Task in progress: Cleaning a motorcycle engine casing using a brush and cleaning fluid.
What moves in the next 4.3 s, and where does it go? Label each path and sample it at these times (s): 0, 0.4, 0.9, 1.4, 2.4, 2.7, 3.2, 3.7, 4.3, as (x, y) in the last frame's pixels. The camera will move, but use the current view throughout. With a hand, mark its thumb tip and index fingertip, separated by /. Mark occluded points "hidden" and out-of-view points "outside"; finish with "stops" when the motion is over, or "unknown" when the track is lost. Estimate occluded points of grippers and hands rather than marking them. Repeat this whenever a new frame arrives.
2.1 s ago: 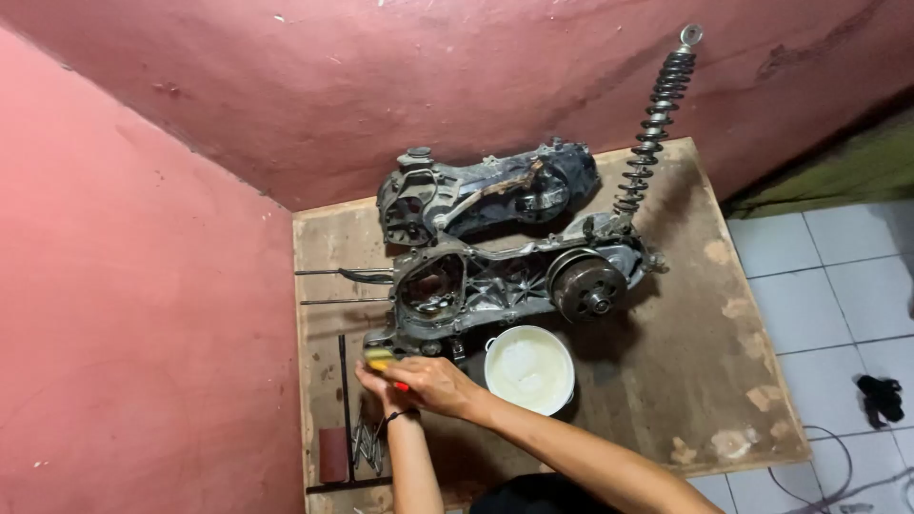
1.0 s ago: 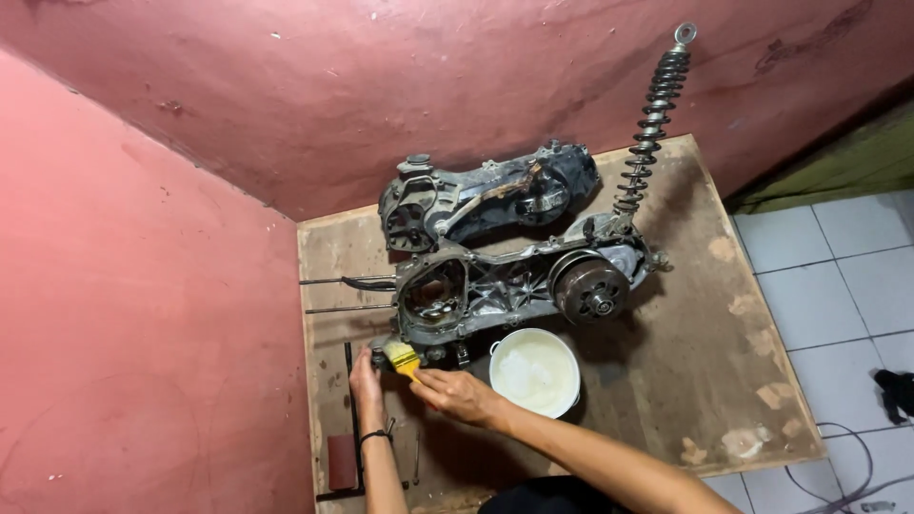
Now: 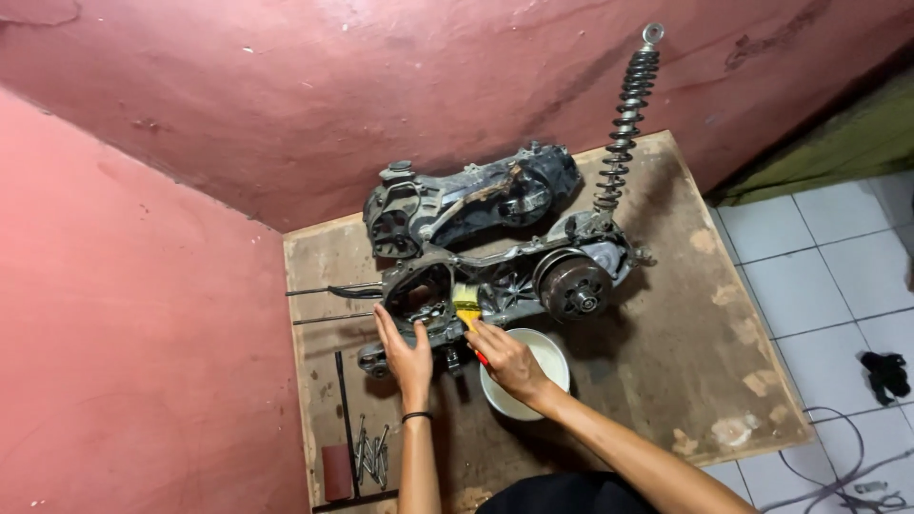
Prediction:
yellow paintbrush with red tip: (468, 316) (531, 292) (488, 342) (517, 320) (506, 320) (540, 372) (547, 380) (548, 385) (544, 394)
left hand: (419, 321)/(375, 303) (427, 313)/(384, 287) (433, 299)/(398, 261) (439, 297)/(401, 258) (438, 299)/(402, 261) (428, 293)/(401, 258) (430, 268)/(415, 243) (429, 269)/(418, 242) (408, 277)/(402, 261)
right hand: (485, 348)/(475, 331) (530, 317)/(528, 300) (505, 361)/(496, 348) (517, 343)/(519, 329) (511, 336)/(511, 325) (551, 376)/(549, 366) (558, 370)/(557, 369) (561, 376)/(567, 379) (559, 384)/(563, 393)

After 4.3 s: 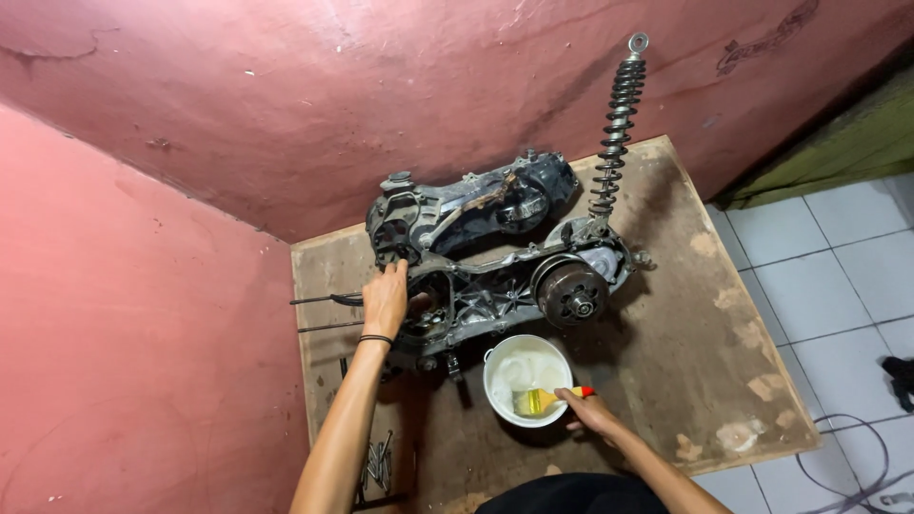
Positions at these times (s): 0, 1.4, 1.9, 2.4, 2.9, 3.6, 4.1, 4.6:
yellow paintbrush with red tip: (544, 398) (568, 418) (563, 402) (591, 236) (521, 248) (549, 245) (511, 276) (567, 260)
engine casing with shock absorber: (496, 296) (500, 319) (499, 318) stops
white bowl: (528, 380) (545, 402) (525, 391) stops
left hand: (406, 283)/(400, 267) (408, 339)/(411, 309) (421, 337)/(410, 311) (437, 318)/(410, 304) (440, 323)/(413, 313) (448, 348)/(418, 331) stops
right hand: (559, 388)/(564, 398) (579, 412)/(594, 417) (576, 411)/(583, 399) (606, 224)/(611, 227) (510, 238)/(529, 238) (539, 242)/(554, 237) (507, 266)/(518, 263) (563, 259)/(574, 244)

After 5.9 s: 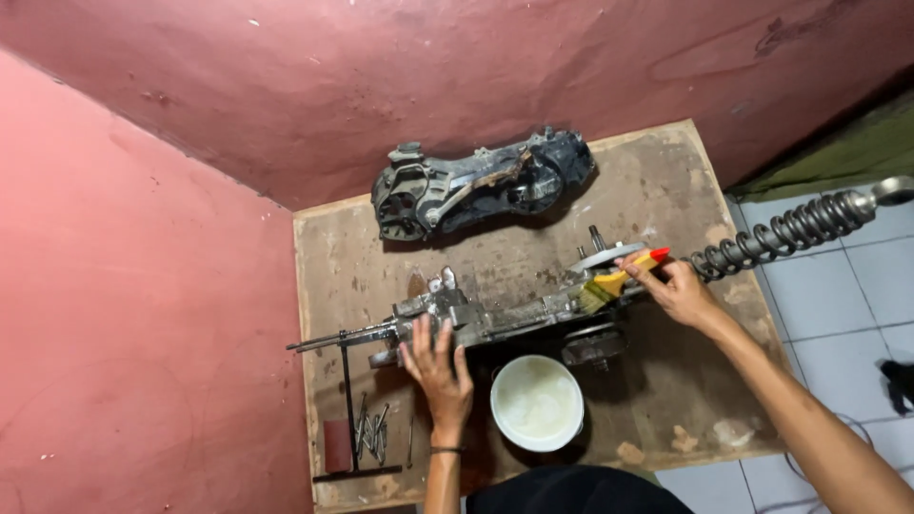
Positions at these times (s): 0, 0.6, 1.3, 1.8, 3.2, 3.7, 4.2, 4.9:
yellow paintbrush with red tip: (617, 280) (640, 243) (622, 243) (582, 257) (610, 198) (615, 245) (630, 244) (604, 235)
left hand: (462, 345)/(446, 320) (485, 338)/(465, 311) stops
right hand: (631, 267)/(623, 265) (653, 242)/(653, 234) (620, 238)/(626, 233) (578, 260)/(581, 248) (613, 208)/(633, 220) (615, 240)/(620, 234) (623, 248)/(632, 236) (599, 230)/(608, 225)

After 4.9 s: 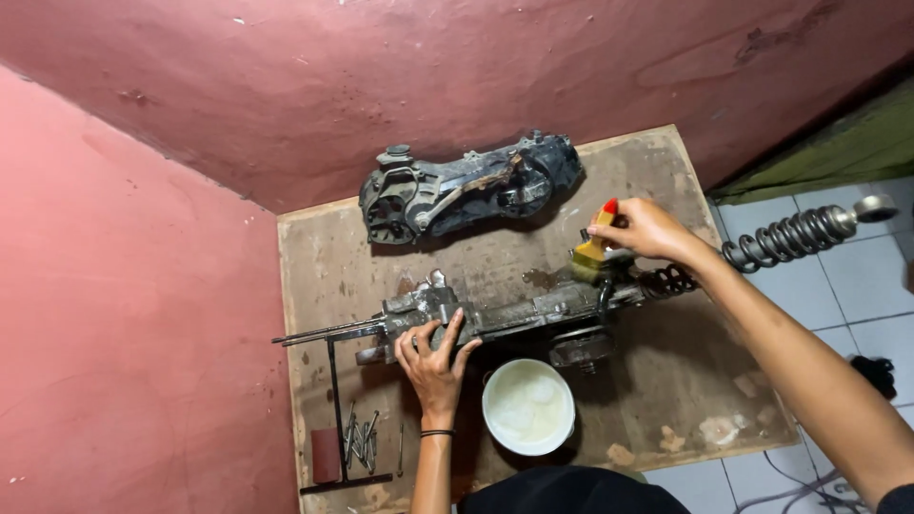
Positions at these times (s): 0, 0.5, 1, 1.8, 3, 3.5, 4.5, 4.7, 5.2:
yellow paintbrush with red tip: (597, 238) (601, 225) (521, 261) (543, 285) (419, 282) (409, 293) (404, 268) (391, 315) (385, 272)
left hand: (477, 342)/(459, 312) (477, 340)/(459, 310) (478, 339)/(459, 310) (474, 340)/(457, 312) (477, 345)/(458, 319) (470, 348)/(451, 334) (470, 351)/(455, 335) (472, 334)/(439, 318) (465, 341)/(452, 326)
right hand: (592, 233)/(600, 228) (608, 239)/(607, 233) (528, 233)/(529, 241) (546, 294)/(540, 281) (426, 264)/(426, 261) (409, 295)/(407, 283) (406, 279)/(400, 266) (397, 335)/(391, 326) (394, 275)/(393, 270)

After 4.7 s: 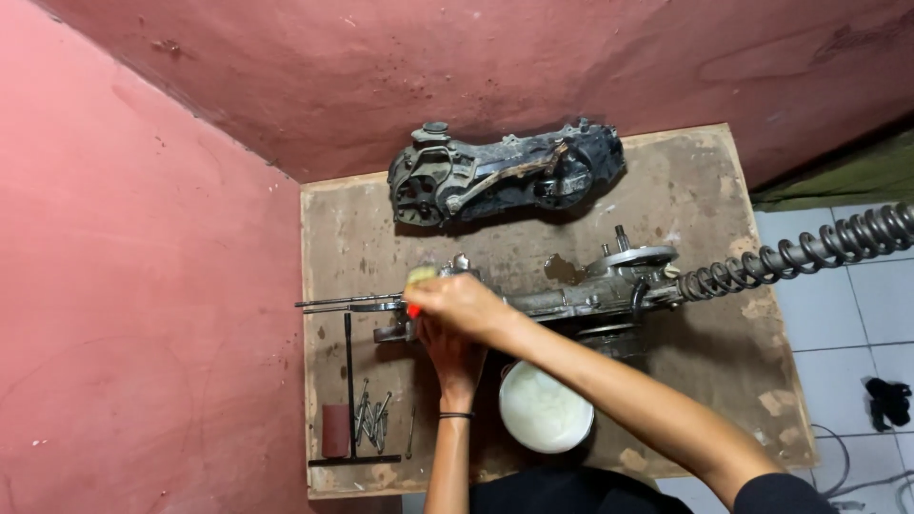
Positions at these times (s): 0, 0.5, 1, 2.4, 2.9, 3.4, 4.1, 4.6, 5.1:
yellow paintbrush with red tip: (418, 290) (415, 246) (356, 276) (339, 265) (376, 260) (490, 229) (534, 239) (570, 400) (544, 412)
left hand: (497, 317)/(464, 298) (488, 324)/(475, 307) (484, 322)/(464, 296) (479, 318)/(467, 288) (497, 322)/(483, 293) (501, 322)/(485, 290) stops
right hand: (423, 311)/(418, 301) (424, 250)/(423, 243) (360, 257)/(364, 264) (348, 281)/(349, 268) (367, 245)/(376, 245) (479, 219)/(495, 214) (536, 225)/(546, 223) (586, 398)/(581, 389) (550, 433)/(538, 415)

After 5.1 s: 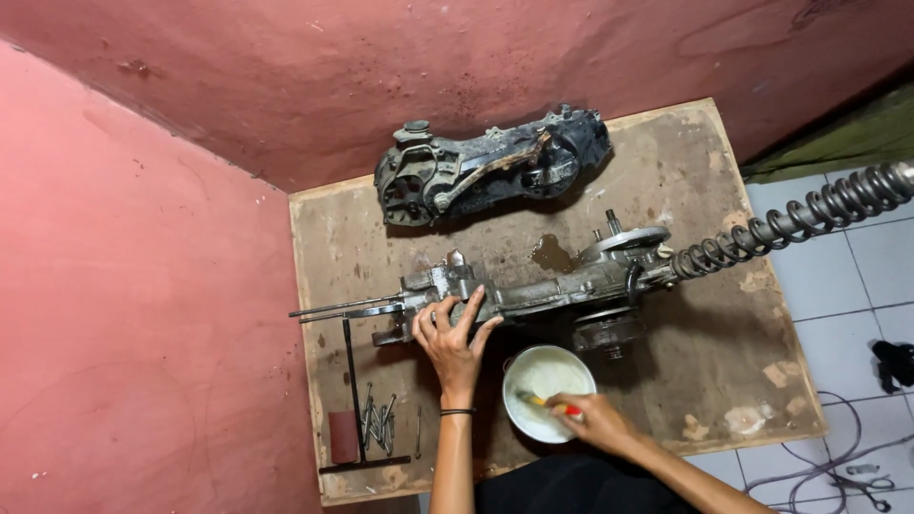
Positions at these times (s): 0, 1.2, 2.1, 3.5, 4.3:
yellow paintbrush with red tip: (547, 404) (557, 393) (589, 335) (424, 267) (419, 241)
left hand: (500, 319)/(480, 290) (500, 319)/(481, 290) (501, 321)/(482, 291) (479, 333)/(469, 314) (492, 321)/(475, 299)
right hand: (555, 424)/(541, 407) (572, 399)/(568, 402) (615, 331)/(611, 319) (423, 254)/(429, 246) (410, 234)/(419, 225)

